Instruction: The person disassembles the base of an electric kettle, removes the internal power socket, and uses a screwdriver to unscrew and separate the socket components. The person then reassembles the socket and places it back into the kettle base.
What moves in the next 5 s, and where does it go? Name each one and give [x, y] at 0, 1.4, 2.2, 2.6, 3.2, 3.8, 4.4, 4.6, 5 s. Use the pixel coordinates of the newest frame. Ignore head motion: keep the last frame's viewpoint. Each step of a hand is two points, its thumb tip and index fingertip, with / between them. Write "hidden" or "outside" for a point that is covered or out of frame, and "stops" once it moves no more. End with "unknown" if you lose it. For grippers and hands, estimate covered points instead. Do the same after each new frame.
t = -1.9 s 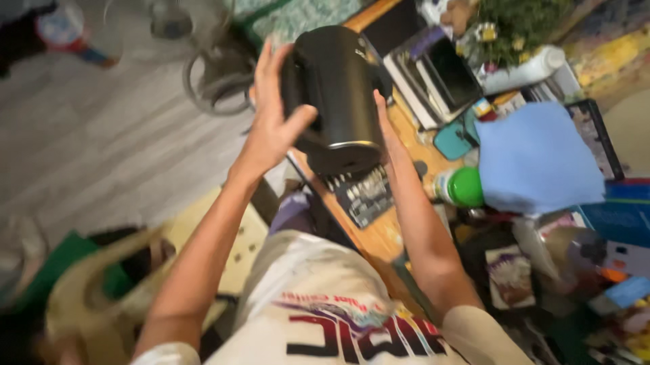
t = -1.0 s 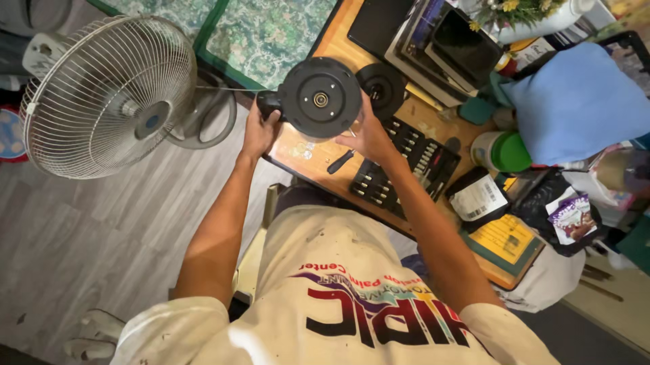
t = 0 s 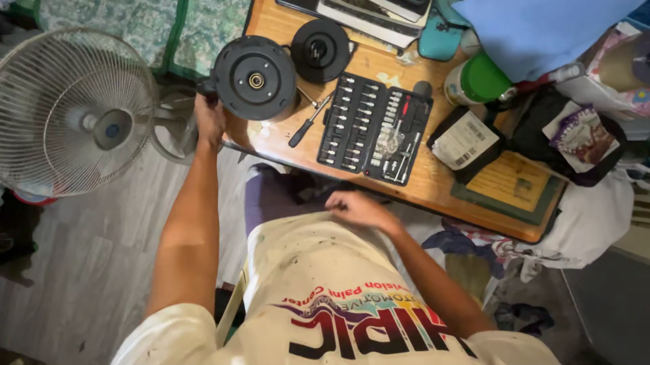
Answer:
black electric kettle: [254, 81] [301, 138] [301, 138] [284, 131] [294, 132] [296, 145] stops
round black power socket with cord: [318, 50] [318, 50] [318, 50] [320, 112] [317, 103] [314, 93] [308, 115] [305, 128] [303, 130]
left hand: [222, 89]/[217, 76] [296, 205]/[296, 202] [299, 178]/[298, 178] [244, 130]/[243, 122] [251, 138]/[256, 127] [268, 108]/[262, 93] [278, 106]/[281, 98] [276, 109]/[280, 104] [280, 111]/[284, 105]
right hand: [333, 210]/[330, 205] [308, 189]/[310, 189] [320, 209]/[313, 201] [323, 120]/[318, 103] [327, 96]/[325, 90] [310, 100]/[309, 107] [305, 134]/[302, 126] [303, 146]/[296, 136] [301, 147]/[296, 131]

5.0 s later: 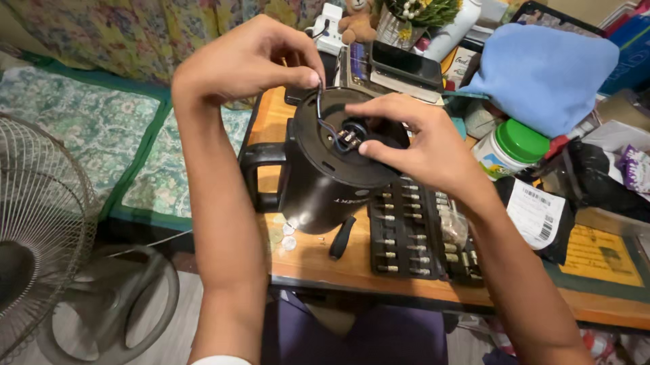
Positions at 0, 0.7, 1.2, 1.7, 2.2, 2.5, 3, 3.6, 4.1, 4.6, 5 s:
round black power socket with cord: [351, 135] [355, 140] [351, 140] [351, 133] [351, 134] [342, 100] [340, 101] [336, 102] [344, 105] [342, 111] [347, 120]
left hand: [317, 83]/[319, 79] [324, 87]/[326, 85] [315, 82]/[317, 78] [353, 144]/[348, 111] [349, 136]/[341, 115] [335, 101]/[334, 89] [332, 84]/[349, 81] [327, 83]/[343, 84] [337, 85]/[351, 85] [335, 91]/[350, 89] [336, 123]/[364, 106]
right hand: [364, 151]/[353, 113] [367, 159]/[353, 126] [366, 150]/[356, 126] [364, 143]/[358, 120] [385, 116]/[371, 103] [412, 129]/[400, 109] [389, 167]/[380, 132] [386, 175]/[375, 130] [372, 169]/[361, 108] [385, 145]/[384, 97] [388, 154]/[383, 112]

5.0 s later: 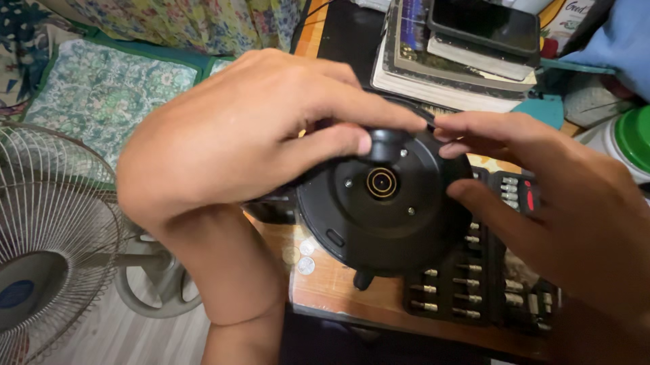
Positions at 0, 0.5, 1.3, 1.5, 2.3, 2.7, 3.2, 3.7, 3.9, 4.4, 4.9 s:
round black power socket with cord: [384, 146] [380, 175] [384, 176] [399, 185] [406, 215] [413, 225] [398, 197] [397, 204] [392, 204] [397, 208] [399, 206]
left hand: [365, 152]/[414, 121] [365, 192]/[397, 143] [375, 206]/[394, 134] [330, 170]/[337, 100] [322, 247]/[303, 200] [293, 244]/[299, 229] [299, 138]/[307, 128] [298, 139]/[305, 132] [299, 144]/[305, 137] [294, 156]/[300, 150] [294, 159]/[303, 154]
right hand: [450, 188]/[450, 121] [432, 189]/[430, 115] [401, 191]/[412, 133] [409, 198]/[406, 157] [433, 221]/[380, 191] [430, 223]/[384, 186] [396, 228]/[402, 179] [405, 230]/[402, 177] [400, 227]/[395, 180] [403, 233]/[393, 180] [407, 230]/[395, 181]

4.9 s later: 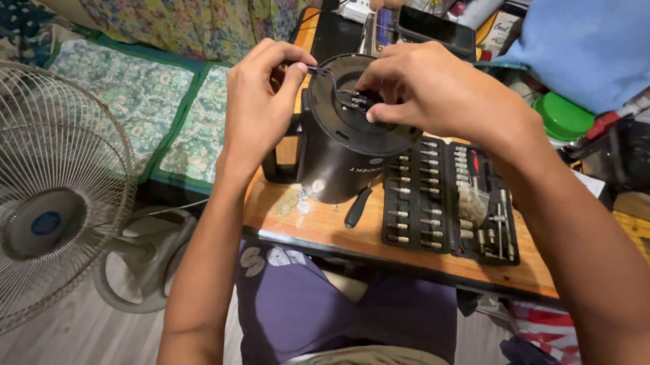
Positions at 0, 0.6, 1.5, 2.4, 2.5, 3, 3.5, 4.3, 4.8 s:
round black power socket with cord: [367, 101] [367, 103] [478, 195] [427, 240] [425, 240] [420, 236] [396, 231] [386, 232] [367, 248]
left hand: [302, 65]/[307, 63] [301, 65]/[307, 63] [390, 164]/[392, 157] [367, 212]/[375, 207] [366, 213]/[374, 208] [364, 217]/[375, 203] [390, 248]/[396, 210] [374, 247]/[369, 215] [367, 267]/[364, 226]
right hand: [372, 117]/[364, 88] [372, 117]/[364, 88] [505, 164]/[442, 190] [454, 222]/[409, 240] [453, 223]/[408, 241] [438, 214]/[398, 232] [408, 210]/[374, 220] [403, 243]/[411, 230] [379, 259]/[388, 243]

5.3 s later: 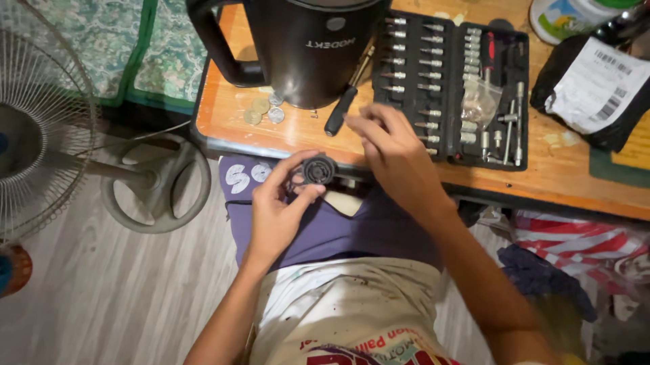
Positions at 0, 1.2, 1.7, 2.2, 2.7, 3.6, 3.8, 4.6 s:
round black power socket with cord: [318, 170] [327, 153] [329, 156] [370, 145] [403, 154] [396, 157] [392, 158] [356, 128]
silver metal shaft screwdriver: hidden hidden [450, 24] [519, 115] [500, 167] [511, 206] [499, 199] [398, 126]
left hand: [322, 189]/[315, 153] [334, 175]/[327, 131] [336, 174]/[326, 133] [371, 169]/[372, 126] [407, 179]/[421, 132] [429, 157]/[410, 140] [423, 162]/[408, 140] [375, 135]/[366, 124]
right hand: [366, 140]/[352, 120] [361, 59]/[357, 34] [490, 27]/[486, 33] [564, 102]/[546, 103] [553, 171]/[533, 171] [549, 221]/[530, 207] [527, 206]/[519, 189] [407, 138]/[399, 122]

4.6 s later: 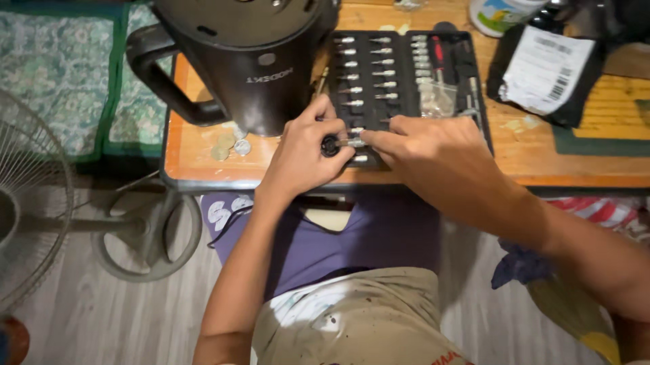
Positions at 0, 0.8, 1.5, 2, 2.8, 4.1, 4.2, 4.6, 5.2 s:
round black power socket with cord: [330, 146] [318, 154] [320, 155] [324, 154] [323, 163] stops
silver metal shaft screwdriver: [371, 141] [361, 140] [355, 149] [347, 150] [354, 164] [349, 161] [349, 165] stops
left hand: [351, 150]/[340, 141] [339, 154]/[332, 148] [339, 157]/[331, 149] [343, 153]/[331, 144] [339, 158]/[328, 146] [338, 154]/[327, 149] [338, 153]/[328, 150] stops
right hand: [382, 152]/[371, 136] [363, 144]/[366, 138] [370, 157]/[369, 147] [374, 164]/[360, 147] [367, 183]/[353, 156] [370, 179]/[362, 156] [368, 184]/[357, 157] [367, 192]/[354, 160] [377, 192]/[363, 164]

